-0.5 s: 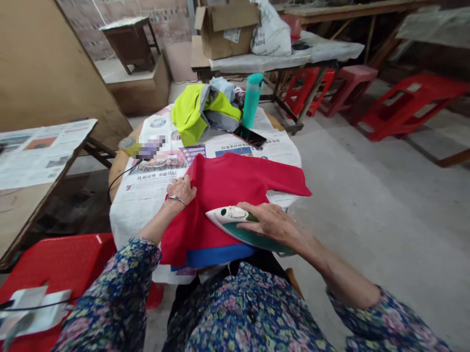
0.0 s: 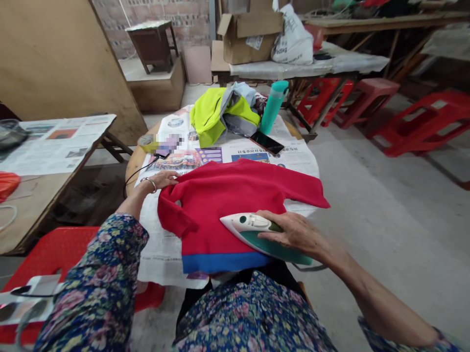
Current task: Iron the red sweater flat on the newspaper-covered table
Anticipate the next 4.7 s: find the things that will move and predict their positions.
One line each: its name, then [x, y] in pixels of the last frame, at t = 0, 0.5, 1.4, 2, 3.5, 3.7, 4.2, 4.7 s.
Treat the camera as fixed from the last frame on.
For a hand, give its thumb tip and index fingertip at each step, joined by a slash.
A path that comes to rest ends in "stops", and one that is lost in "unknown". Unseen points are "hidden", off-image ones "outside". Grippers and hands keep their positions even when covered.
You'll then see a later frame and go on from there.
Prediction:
white and teal iron: [264, 236] [264, 235] [266, 233] [268, 229] [287, 189] [297, 171] [281, 213] [297, 186]
red sweater with blue hem: [228, 205] [228, 208] [228, 208] [232, 206] [236, 200] stops
left hand: [175, 183]/[178, 182] [163, 180]/[166, 180] [182, 173]/[184, 169] [204, 159]/[204, 156] [271, 262]/[285, 236] [273, 263]/[284, 237] [242, 236]/[247, 227] [234, 238]/[236, 221]
right hand: [262, 233]/[253, 217] [266, 238]/[253, 222] [262, 236]/[251, 218] [262, 242]/[255, 231] [276, 171]/[276, 168] [284, 156]/[289, 151] [277, 191]/[277, 187] [287, 176]/[290, 164]

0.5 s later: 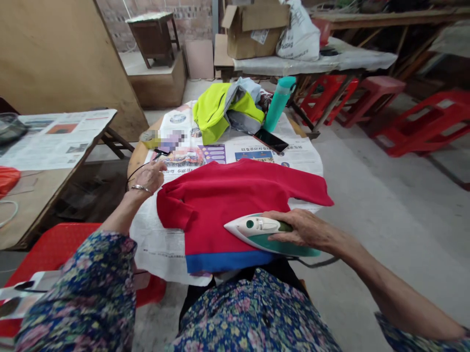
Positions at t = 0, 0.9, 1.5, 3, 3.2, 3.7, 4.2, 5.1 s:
white and teal iron: [268, 234] [270, 232] [272, 228] [291, 188] [302, 169] [286, 211] [302, 185] [221, 217]
red sweater with blue hem: [231, 207] [231, 207] [236, 203] [242, 198] stops
left hand: [166, 176]/[169, 177] [186, 169]/[188, 165] [208, 155]/[207, 153] [273, 260]/[288, 235] [276, 261]/[287, 235] [245, 234]/[250, 225] [237, 236]/[239, 219] [188, 234]/[184, 219]
right hand: [270, 236]/[257, 220] [266, 234]/[255, 216] [267, 241]/[259, 229] [281, 170]/[281, 166] [289, 154]/[294, 149] [282, 190]/[282, 185] [292, 174]/[296, 163] [210, 211]/[209, 203]

